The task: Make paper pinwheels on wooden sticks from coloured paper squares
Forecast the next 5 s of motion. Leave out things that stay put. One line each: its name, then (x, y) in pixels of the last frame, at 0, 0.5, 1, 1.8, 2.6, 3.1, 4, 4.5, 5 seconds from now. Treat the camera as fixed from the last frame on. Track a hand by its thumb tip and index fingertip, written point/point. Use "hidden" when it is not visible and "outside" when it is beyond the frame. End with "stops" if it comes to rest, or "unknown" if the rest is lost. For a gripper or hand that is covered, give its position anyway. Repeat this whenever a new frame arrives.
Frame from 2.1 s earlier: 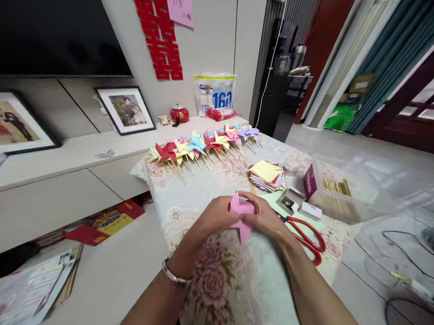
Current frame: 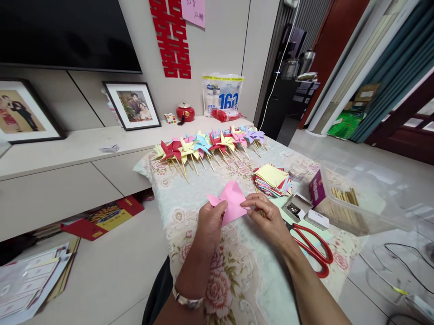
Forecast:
pink paper pinwheel: (229, 203) (231, 205) (233, 208) (235, 211) (237, 210) (238, 209) (238, 209) (239, 212) (240, 223)
left hand: (230, 201)/(228, 202) (233, 204)/(232, 204) (234, 206)/(232, 208) (236, 211)/(236, 211) (237, 212)/(236, 215) (236, 212)/(234, 216) (236, 213)/(233, 218) (236, 214)/(234, 219) (235, 225)/(231, 227)
right hand: (248, 210)/(241, 207) (246, 210)/(242, 207) (242, 217)/(239, 215) (239, 222)/(233, 225) (245, 216)/(246, 220) (247, 217)/(246, 220) (247, 216)/(247, 220) (255, 200)/(255, 189) (241, 224)/(237, 195)

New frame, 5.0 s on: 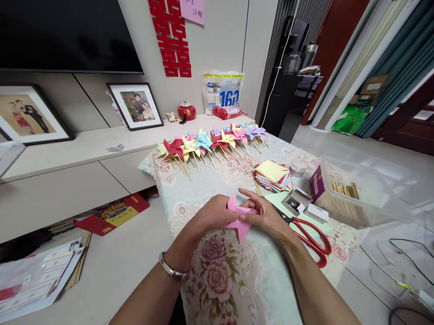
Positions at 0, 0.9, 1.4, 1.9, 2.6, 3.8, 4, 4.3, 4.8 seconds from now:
pink paper pinwheel: (239, 216) (243, 216) (251, 202) (243, 205) (232, 202) (237, 204) stops
left hand: (234, 218)/(231, 219) (242, 216)/(243, 215) (255, 202)/(251, 197) (243, 203)/(241, 204) (234, 201)/(234, 201) (238, 205)/(237, 208) stops
right hand: (240, 217)/(237, 190) (248, 218)/(239, 190) (252, 202)/(255, 179) (246, 205)/(245, 186) (246, 211)/(241, 203) (246, 208)/(245, 212) stops

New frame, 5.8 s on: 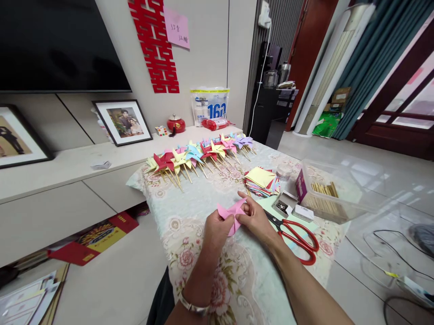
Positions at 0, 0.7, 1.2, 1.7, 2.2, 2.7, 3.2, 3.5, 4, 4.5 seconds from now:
pink paper pinwheel: (233, 215) (230, 226) (229, 238) (227, 235) (229, 234) (231, 233) (233, 210) (241, 203) stops
left hand: (235, 216)/(234, 216) (232, 225)/(230, 227) (232, 240)/(228, 237) (231, 235)/(224, 235) (231, 234)/(227, 234) (232, 232)/(227, 233) (235, 210)/(230, 214) (241, 204)/(238, 207) stops
right hand: (237, 217)/(237, 192) (246, 220)/(242, 209) (280, 204)/(281, 203) unknown

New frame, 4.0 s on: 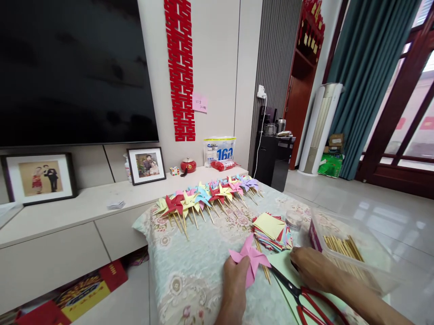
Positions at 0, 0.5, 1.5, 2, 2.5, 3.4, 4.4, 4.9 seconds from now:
pink paper pinwheel: (250, 258) (249, 256) (235, 248) (237, 250) (234, 250) (235, 250) (236, 249) (241, 252)
small metal thumbtack: hidden hidden (246, 257) (246, 252) (247, 253) (243, 251) (251, 249) (246, 255)
left hand: (250, 260)/(247, 263) (251, 257)/(248, 262) (237, 247)/(239, 251) (239, 248)/(239, 247) (235, 248)/(233, 253) (237, 247)/(237, 250) (238, 248)/(237, 251) (245, 251)/(245, 255)
right hand: (303, 264)/(295, 268) (300, 257)/(302, 267) (249, 261)/(250, 262) (247, 253)/(249, 257) (247, 251)/(250, 255) (242, 249)/(246, 252) (252, 249)/(254, 255) (247, 252)/(248, 259)

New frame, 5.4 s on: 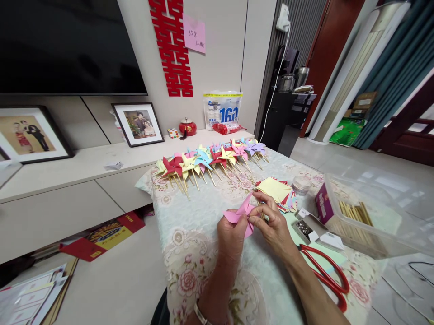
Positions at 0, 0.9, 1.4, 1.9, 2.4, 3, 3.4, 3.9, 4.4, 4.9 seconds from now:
right hand: (250, 215)/(250, 219) (250, 215)/(251, 220) (250, 216)/(252, 219) (250, 216)/(251, 220) (251, 217)/(252, 221) (249, 217)/(251, 213) (248, 217)/(250, 201) (247, 216)/(250, 206) stops

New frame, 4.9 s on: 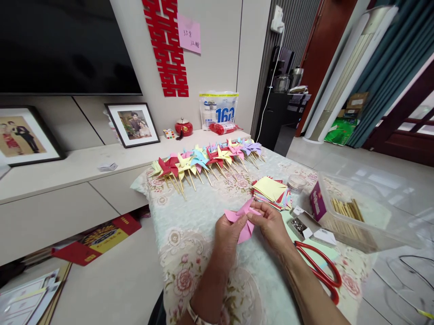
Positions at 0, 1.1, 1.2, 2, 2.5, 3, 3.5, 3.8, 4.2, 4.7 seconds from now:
pink paper pinwheel: (244, 217) (238, 215) (239, 216) (240, 216) (225, 206) (231, 210) (242, 215) (253, 210) (243, 242) (240, 254)
wooden stick: hidden hidden hidden hidden (247, 198) (230, 230) (234, 218) (234, 218) (239, 222) (232, 219)
left hand: (250, 214)/(249, 214) (242, 214)/(240, 212) (241, 214)/(240, 213) (243, 215)/(240, 214) (229, 205)/(226, 201) (235, 208)/(231, 207) (247, 217)/(245, 211) (241, 211)/(241, 207) (223, 207)/(234, 207) (225, 204)/(225, 200)
right hand: (246, 213)/(248, 206) (336, 209)/(334, 209) unknown

